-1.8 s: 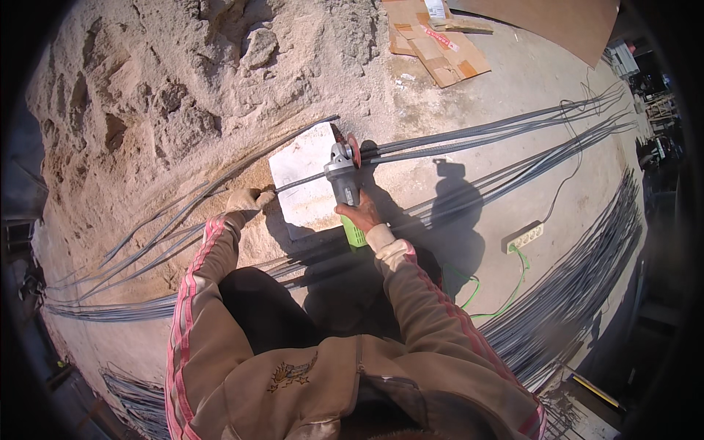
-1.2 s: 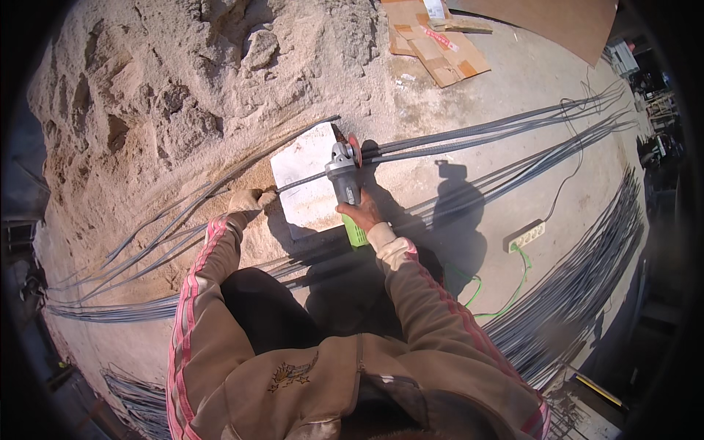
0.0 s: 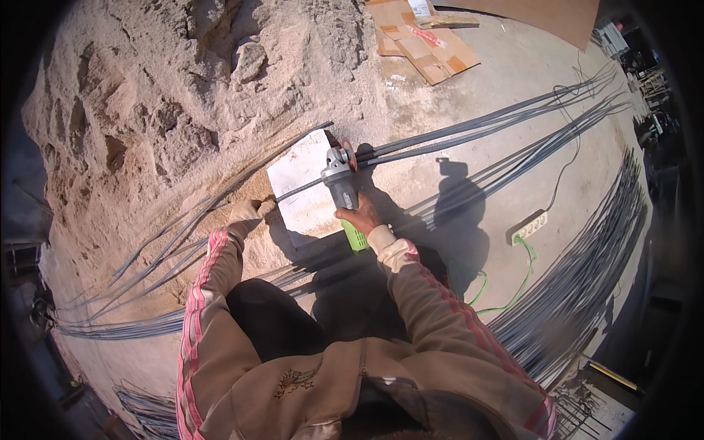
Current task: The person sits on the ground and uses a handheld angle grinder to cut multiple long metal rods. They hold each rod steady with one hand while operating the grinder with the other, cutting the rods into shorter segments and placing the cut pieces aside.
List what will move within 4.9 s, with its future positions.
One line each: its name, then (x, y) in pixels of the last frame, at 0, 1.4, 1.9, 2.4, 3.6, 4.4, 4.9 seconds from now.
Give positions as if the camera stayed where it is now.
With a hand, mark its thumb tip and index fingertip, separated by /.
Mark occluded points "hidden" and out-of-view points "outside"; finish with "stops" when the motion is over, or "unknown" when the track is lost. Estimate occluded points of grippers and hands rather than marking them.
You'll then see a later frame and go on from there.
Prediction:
green and grey angle grinder: (344, 195) (346, 196) (365, 196) (451, 192) (460, 196) (477, 206) (489, 182)
long steel rebar rod: (277, 199) (282, 199) (277, 202) (250, 175) (231, 189) (215, 211) (215, 211)
long steel rebar rod: hidden hidden hidden hidden hidden (308, 209) (312, 177)
cut steel rebar segment: hidden hidden hidden (453, 124) (399, 166) stops
left hand: (272, 204)/(263, 210) (273, 204)/(262, 211) (274, 204)/(264, 206) (258, 175)/(247, 175) (248, 185)/(237, 178) (263, 235)/(251, 235) (291, 215)/(285, 202)
right hand: (336, 214)/(347, 193) (336, 214)/(353, 192) (356, 214)/(362, 199) (431, 211)/(441, 196) (438, 218)/(449, 202) (456, 223)/(468, 205) (472, 192)/(476, 182)

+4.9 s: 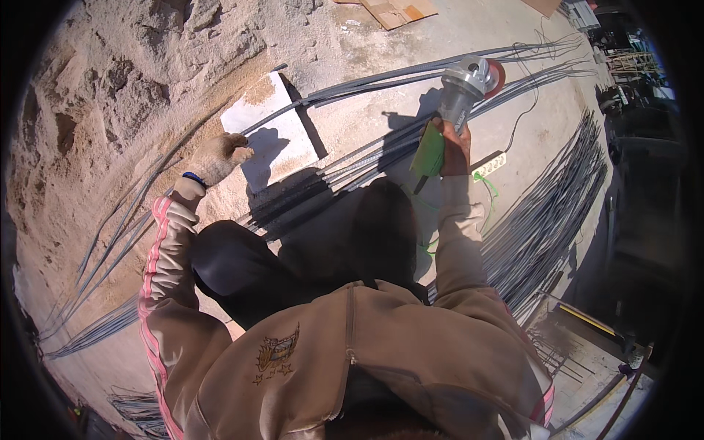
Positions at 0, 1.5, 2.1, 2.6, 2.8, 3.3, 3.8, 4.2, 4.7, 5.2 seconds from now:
green and grey angle grinder: (453, 113) (481, 144) (466, 169) (458, 170) stops
cut steel rebar segment: (384, 52) (384, 52) (384, 52) (384, 52) (384, 52) (384, 52) (384, 52) (384, 52) (408, 59) (408, 75)
left hand: (250, 154)/(243, 143) (412, 186)/(398, 169) (402, 194)/(397, 169) (380, 215)/(377, 191) (378, 218)/(376, 197) (376, 225)/(372, 207) (367, 223)/(365, 214) (371, 230)/(363, 213) (368, 226)/(356, 211) (368, 223)/(362, 206)
right hand: (437, 122)/(439, 115) (448, 135)/(452, 130) (439, 174)/(457, 175) (435, 179)/(456, 180) (430, 181)/(453, 181) (426, 191)/(449, 189) (434, 199)/(448, 194) (352, 114)/(354, 104) (346, 66)/(352, 59) (356, 107)/(353, 92)

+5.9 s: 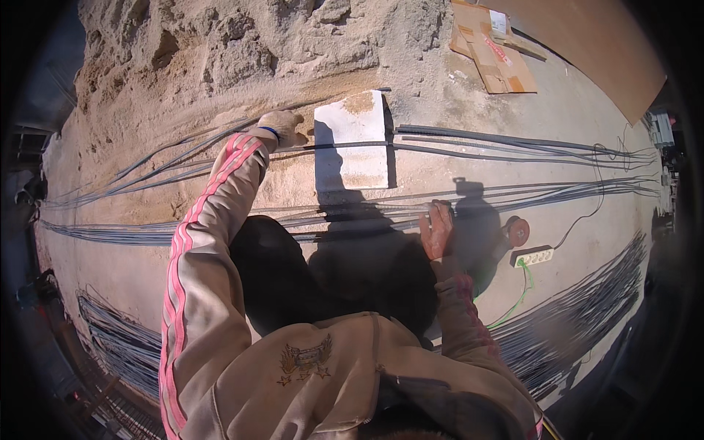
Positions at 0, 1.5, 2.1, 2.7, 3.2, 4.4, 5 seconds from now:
long steel rebar rod: (225, 132) (225, 132) (225, 132) (225, 132) (225, 132) (225, 132) (265, 120)
long steel rebar rod: (341, 145) (348, 204) (342, 177) (345, 178) (348, 138) stops
left hand: (307, 139)/(303, 124) (310, 218)/(307, 211) (290, 186)/(280, 183) (296, 188)/(287, 186) (288, 147)/(279, 146) (314, 148)/(302, 151) (298, 117)/(296, 110)
right hand: (423, 216)/(426, 206) (436, 239)/(440, 231) (430, 238)/(435, 232) (429, 239)/(434, 233) (431, 241)/(437, 235) (427, 245)/(436, 238) (428, 258)/(436, 253)

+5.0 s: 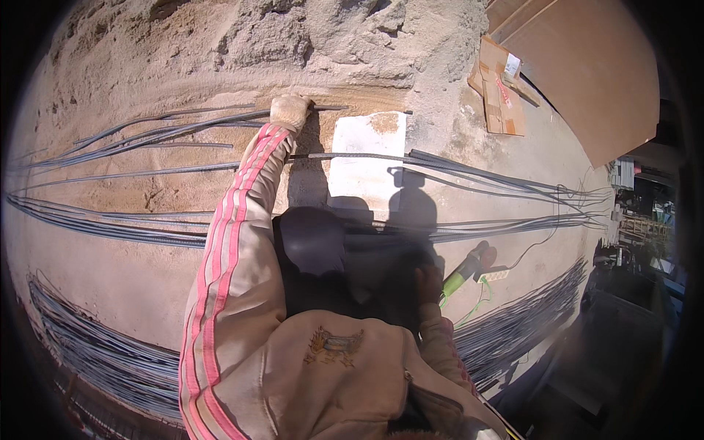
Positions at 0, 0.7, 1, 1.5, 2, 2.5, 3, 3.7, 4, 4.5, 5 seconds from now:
green and grey angle grinder: (466, 269) (466, 269) (466, 269) (467, 270) (461, 262) (463, 259) (505, 212) (469, 216) (469, 213) (466, 211) (402, 173)
long steel rebar rod: (275, 111) (205, 137) stops
long steel rebar rod: (363, 155) (363, 155) (372, 155) (373, 155) (377, 155) (407, 183) stops
left hand: (306, 112)/(304, 103) (302, 129)/(296, 112) (330, 156)/(322, 151) (337, 156)/(328, 149) (309, 147)/(297, 141) (313, 181)/(307, 169) (483, 245)/(467, 230) (462, 269)/(451, 254) (458, 263)/(445, 255) (450, 263)/(441, 259) (370, 182)/(349, 167)
right hand: (415, 273)/(420, 268) (431, 279)/(435, 275) (477, 291)/(480, 287) (456, 286)/(462, 285) (444, 265)/(462, 272) (447, 262)/(460, 268) (510, 227)/(499, 218) (490, 222)/(468, 218) (481, 218)/(470, 211) (474, 218)/(470, 209) (397, 193)/(415, 175)

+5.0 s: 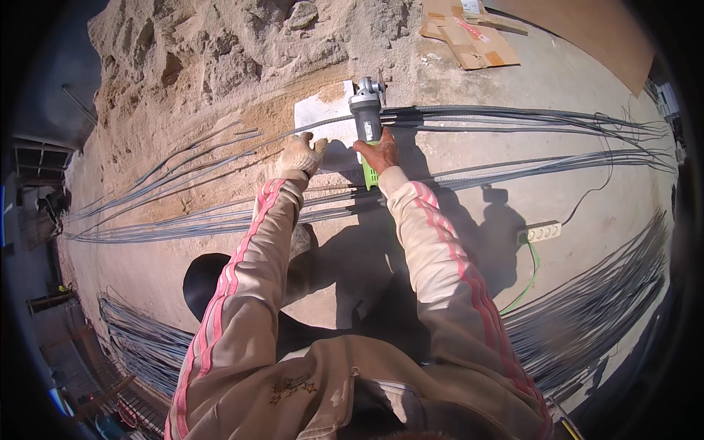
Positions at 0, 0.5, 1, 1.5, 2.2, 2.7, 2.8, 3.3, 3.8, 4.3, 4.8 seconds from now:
green and grey angle grinder: (368, 132) (355, 135) (362, 140) (365, 143) stops
right hand: (352, 146)/(380, 129) (340, 150)/(371, 137) (345, 153)/(376, 142) (349, 154)/(378, 143) (352, 154)/(377, 145) (356, 155)/(373, 146) (357, 155)/(372, 146) (351, 153)/(370, 145) (351, 153)/(366, 145) (350, 152)/(362, 145) (357, 154)/(369, 147)

